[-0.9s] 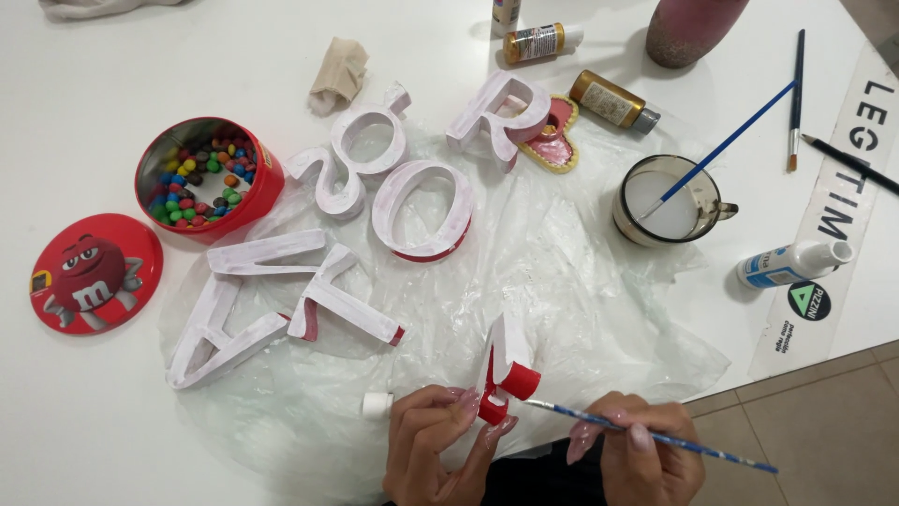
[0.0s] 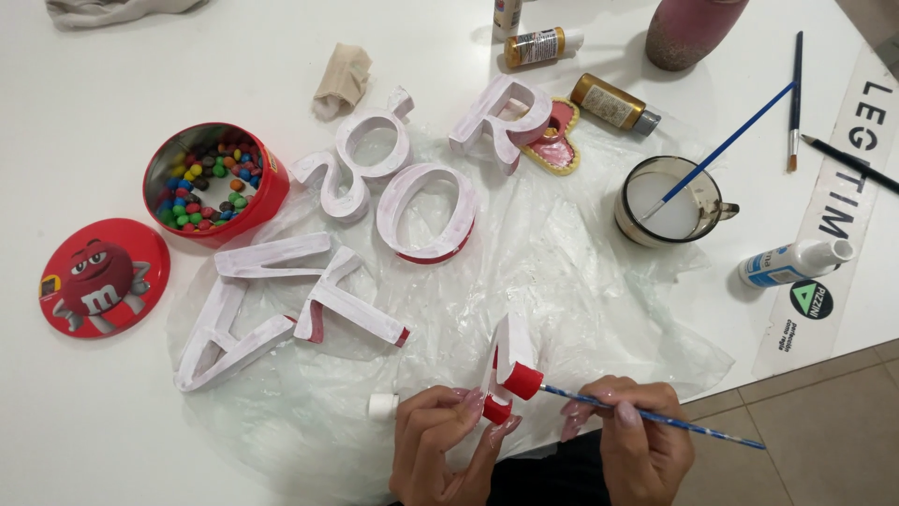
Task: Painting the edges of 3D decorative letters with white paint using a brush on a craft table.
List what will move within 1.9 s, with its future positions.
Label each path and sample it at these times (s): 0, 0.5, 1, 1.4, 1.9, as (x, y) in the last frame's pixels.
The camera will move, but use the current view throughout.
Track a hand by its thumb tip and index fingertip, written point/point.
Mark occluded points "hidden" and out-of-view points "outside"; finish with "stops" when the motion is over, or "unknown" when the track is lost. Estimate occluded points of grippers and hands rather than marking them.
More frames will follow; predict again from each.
thin blue paintbrush flecked with white paint: (649, 416) (655, 434) (658, 410) (662, 415) (643, 449)
right hand: (620, 410)/(602, 404) (622, 411)/(606, 406) (636, 402)/(616, 401) (638, 403)/(616, 399) (618, 434)/(600, 416)

